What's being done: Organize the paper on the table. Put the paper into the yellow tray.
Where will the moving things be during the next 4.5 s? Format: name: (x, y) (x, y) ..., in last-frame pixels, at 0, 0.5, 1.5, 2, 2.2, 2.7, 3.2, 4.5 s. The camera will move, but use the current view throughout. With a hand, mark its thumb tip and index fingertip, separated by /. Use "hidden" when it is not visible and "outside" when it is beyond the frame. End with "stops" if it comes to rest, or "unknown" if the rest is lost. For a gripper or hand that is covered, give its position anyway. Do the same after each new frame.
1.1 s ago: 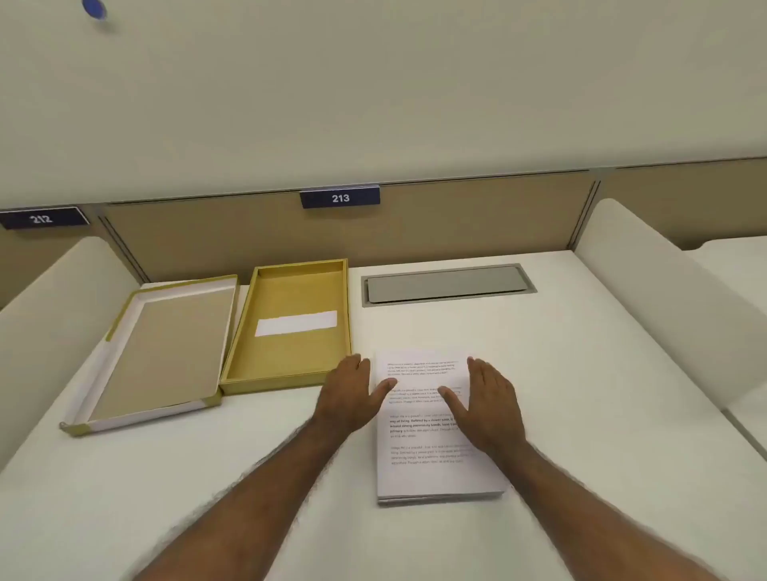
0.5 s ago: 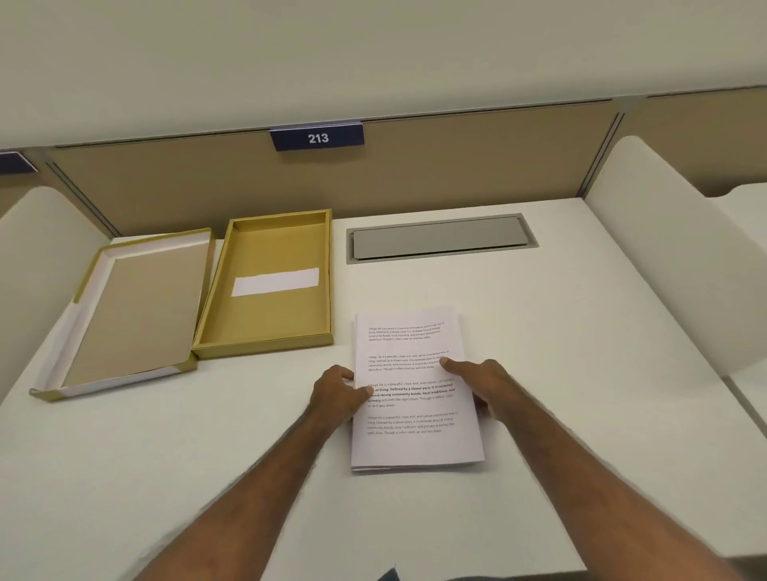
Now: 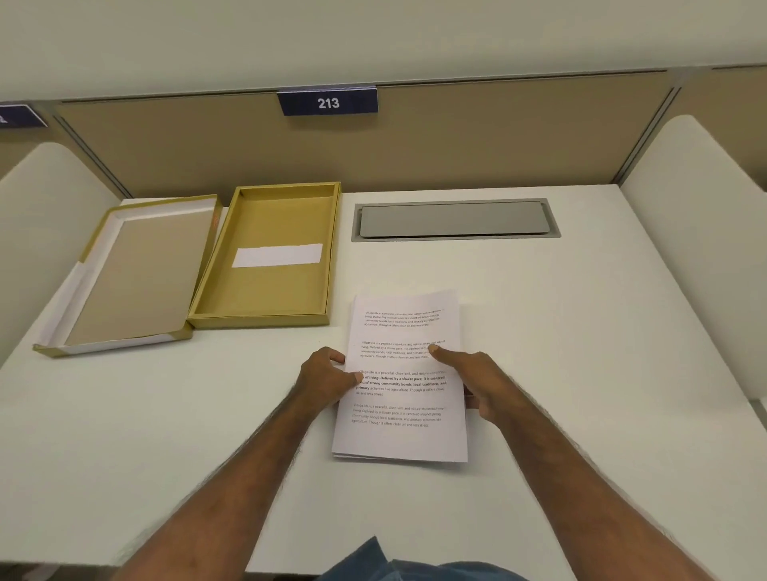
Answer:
stack of printed paper: (403, 374) (399, 371) (405, 302) (402, 300) (404, 297) (411, 315) (310, 289) (222, 240)
left hand: (362, 376)/(342, 365) (360, 368)/(343, 363) (368, 295)/(354, 268) (374, 316)/(350, 280) (370, 319)/(349, 287) (365, 359)/(361, 333) (286, 354)/(293, 336) (238, 280)/(232, 277)
right hand: (431, 350)/(431, 359) (436, 361)/(430, 349) (460, 330)/(472, 297) (450, 330)/(461, 296) (457, 329)/(465, 299) (452, 366)/(445, 344) (370, 352)/(365, 333) (297, 271)/(311, 272)

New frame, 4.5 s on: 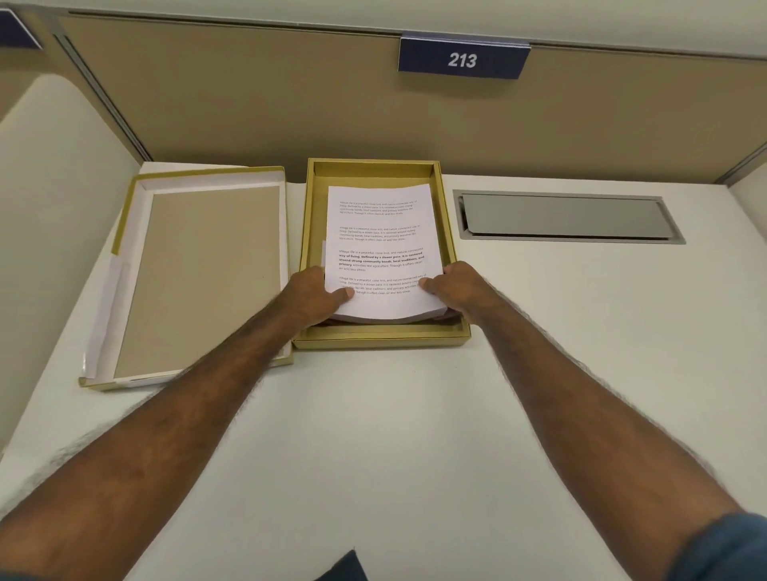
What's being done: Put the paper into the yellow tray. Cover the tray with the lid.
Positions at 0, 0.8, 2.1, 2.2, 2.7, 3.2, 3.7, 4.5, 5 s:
stack of printed paper: (382, 252) (384, 253) (313, 282) (313, 282) (313, 282) (313, 282) (313, 282) hidden hidden
yellow box lid: (198, 273) (198, 273) (198, 273) (198, 273) (172, 274) (269, 172) (336, 191) (378, 224) (385, 222)
left hand: (353, 290)/(334, 282) (343, 326)/(322, 265) (192, 391)/(199, 392) (188, 394)/(195, 394) (177, 351)/(172, 355) (254, 309)/(221, 284) (288, 301)/(269, 289) (300, 300)/(289, 286) (296, 281)/(285, 268)
right hand: (418, 279)/(431, 278) (402, 307)/(432, 270) (236, 382)/(230, 347) (226, 384)/(220, 355) (207, 368)/(203, 346) (218, 162)/(223, 180) (398, 199)/(393, 190) (463, 262)/(455, 273) (467, 263)/(460, 279)

